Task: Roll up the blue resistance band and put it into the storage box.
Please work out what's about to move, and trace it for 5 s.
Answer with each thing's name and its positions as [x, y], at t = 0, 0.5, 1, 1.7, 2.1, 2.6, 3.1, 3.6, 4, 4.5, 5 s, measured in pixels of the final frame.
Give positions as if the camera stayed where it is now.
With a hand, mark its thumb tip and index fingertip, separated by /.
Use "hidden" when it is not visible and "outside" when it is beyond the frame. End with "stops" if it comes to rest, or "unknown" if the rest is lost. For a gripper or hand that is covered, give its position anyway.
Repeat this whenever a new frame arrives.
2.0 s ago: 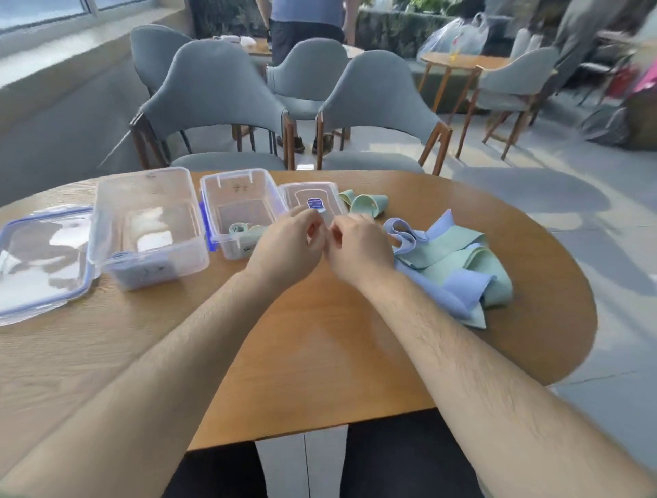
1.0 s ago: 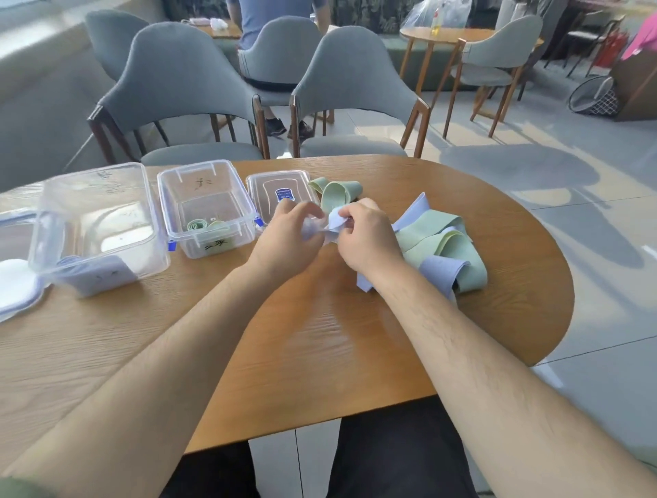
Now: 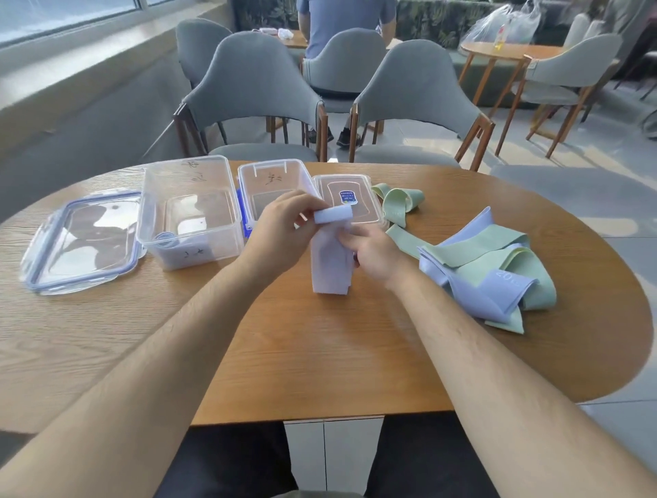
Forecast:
blue resistance band: [331, 249] [347, 240] [350, 221] [354, 309] [352, 312] [332, 311] [342, 306] [343, 308] [347, 311] [343, 297] [344, 307]
left hand: [317, 220]/[327, 214] [345, 210]/[336, 232] [355, 244]/[354, 246] [339, 277]/[358, 265] [330, 275]/[326, 255] [334, 263]/[332, 249] [333, 259]/[333, 250] [328, 284]/[328, 277] [346, 299]/[346, 291] [347, 344]/[362, 325] [356, 395]/[365, 367]
right hand: [336, 233]/[328, 236] [358, 209]/[357, 228] [365, 190]/[363, 198] [373, 323]/[358, 322] [377, 275]/[373, 265] [361, 250]/[360, 236] [364, 249]/[358, 237] [364, 270]/[360, 259] [348, 261]/[348, 253] [348, 257]/[345, 253] [339, 252]/[340, 239]

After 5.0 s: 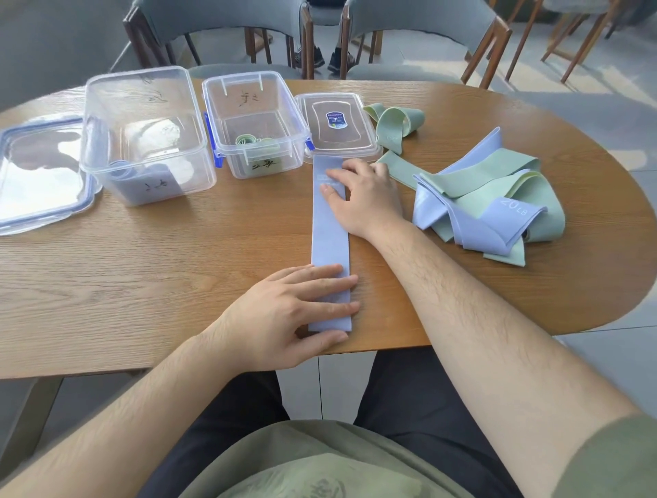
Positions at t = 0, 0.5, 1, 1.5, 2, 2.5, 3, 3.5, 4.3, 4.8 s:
left hand: [344, 331]/[354, 304] [340, 327]/[337, 317] [328, 310]/[322, 307] [321, 300]/[324, 285] [332, 292]/[337, 275] [320, 338]/[316, 335] [328, 330]/[321, 326] [324, 315]/[328, 319] [312, 314]/[323, 320] [323, 315]/[321, 320]
right hand: [326, 181]/[329, 168] [329, 201]/[331, 193] [337, 277]/[335, 255] [343, 328]/[336, 308] [347, 332]/[343, 328] [351, 334]/[348, 330] [340, 324]/[346, 329] [338, 316]/[341, 317] [343, 323]/[343, 325] [341, 316]/[341, 322]

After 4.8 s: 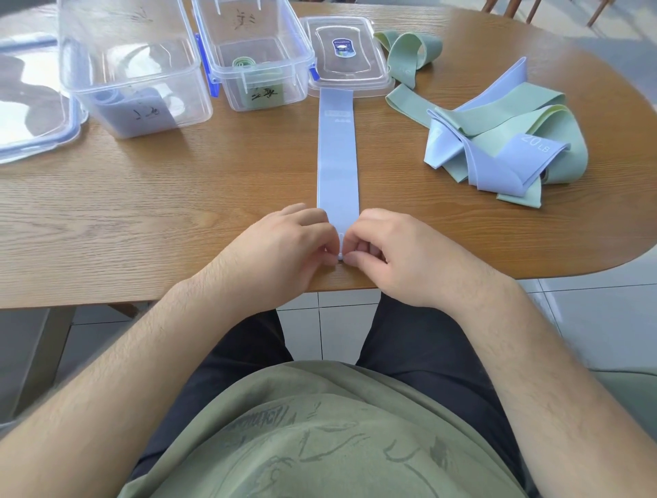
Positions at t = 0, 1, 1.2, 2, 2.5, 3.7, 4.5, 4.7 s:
left hand: [331, 251]/[328, 258] [328, 248]/[326, 249] [325, 246]/[327, 246] [316, 238]/[319, 238] [326, 233]/[324, 234] [325, 248]/[325, 247] [340, 272]/[333, 245] [338, 271]/[332, 248]
right hand: [348, 253]/[348, 260] [351, 248]/[345, 248] [352, 247]/[349, 245] [352, 240]/[350, 239] [357, 229]/[350, 228] [347, 243]/[357, 245] [348, 200]/[344, 183] [345, 202]/[344, 186]

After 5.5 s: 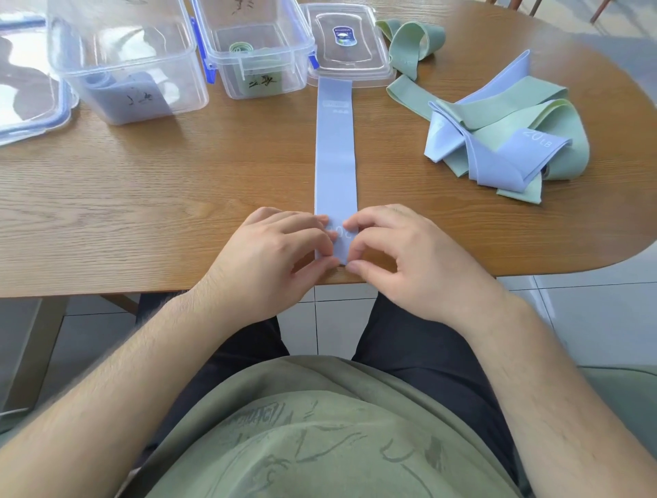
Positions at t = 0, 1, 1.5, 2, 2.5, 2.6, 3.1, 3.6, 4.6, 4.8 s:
left hand: [334, 256]/[321, 260] [333, 246]/[328, 243] [333, 244]/[327, 243] [332, 243]/[330, 242] [334, 243]/[331, 241] [336, 242]/[331, 241] [333, 257]/[327, 252] [331, 235]/[326, 235] [326, 234]/[326, 240] [325, 230]/[325, 236]
right hand: [351, 264]/[354, 266] [342, 249]/[346, 253] [349, 249]/[343, 256] [354, 245]/[348, 253] [348, 248]/[344, 253] [339, 252]/[344, 255] [343, 235]/[343, 243] [350, 231]/[343, 242] [343, 248]/[344, 246] [343, 235]/[342, 239]

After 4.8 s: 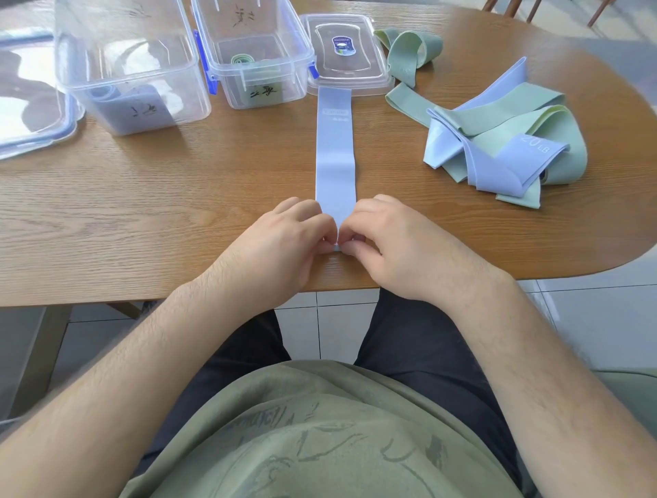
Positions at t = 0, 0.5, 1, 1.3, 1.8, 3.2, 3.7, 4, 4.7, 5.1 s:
blue resistance band: [336, 170] [337, 167] [335, 167] [336, 166] [336, 162] [337, 152] stops
left hand: [326, 237]/[326, 243] [328, 232]/[327, 238] [334, 241]/[321, 237] [324, 227]/[317, 235] [322, 225]/[317, 230] [322, 210]/[326, 201] [324, 207]/[326, 201] [329, 208]/[325, 191] [323, 198]/[320, 186] [324, 187]/[322, 178]
right hand: [344, 241]/[343, 246] [345, 233]/[340, 242] [353, 232]/[342, 230] [351, 233]/[342, 228] [355, 220]/[347, 219] [356, 200]/[350, 202] [356, 203]/[352, 200] [358, 195]/[356, 192] [357, 192]/[354, 184] [360, 179]/[352, 179]

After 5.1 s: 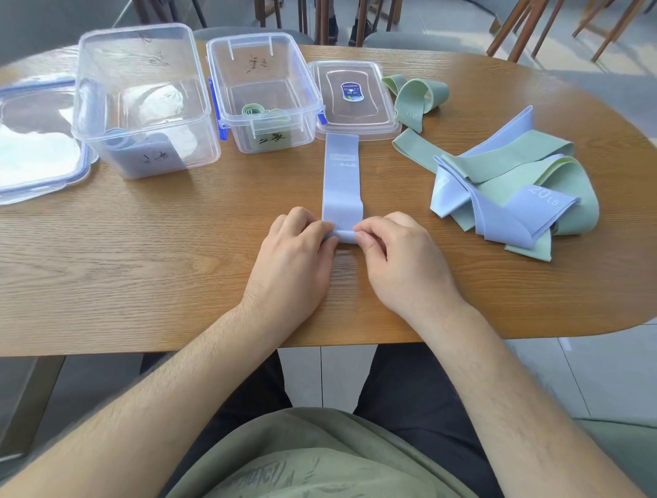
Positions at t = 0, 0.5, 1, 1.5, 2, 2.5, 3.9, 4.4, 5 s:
blue resistance band: [343, 197] [342, 192] [343, 188] [344, 183] [343, 178] [341, 182] [343, 195] [344, 189] [345, 181]
left hand: [328, 236]/[327, 226] [327, 239]/[325, 217] [327, 220]/[325, 210] [326, 217]/[327, 203] [326, 212]/[324, 193] [320, 212]/[323, 210] [334, 219]/[329, 200] [327, 204]/[325, 192] [332, 193]/[330, 180]
right hand: [365, 229]/[357, 228] [360, 229]/[357, 215] [360, 220]/[360, 211] [363, 204]/[359, 197] [360, 201]/[357, 191] [361, 212]/[355, 195] [359, 211]/[362, 210] [359, 204]/[360, 197] [361, 200]/[363, 186]

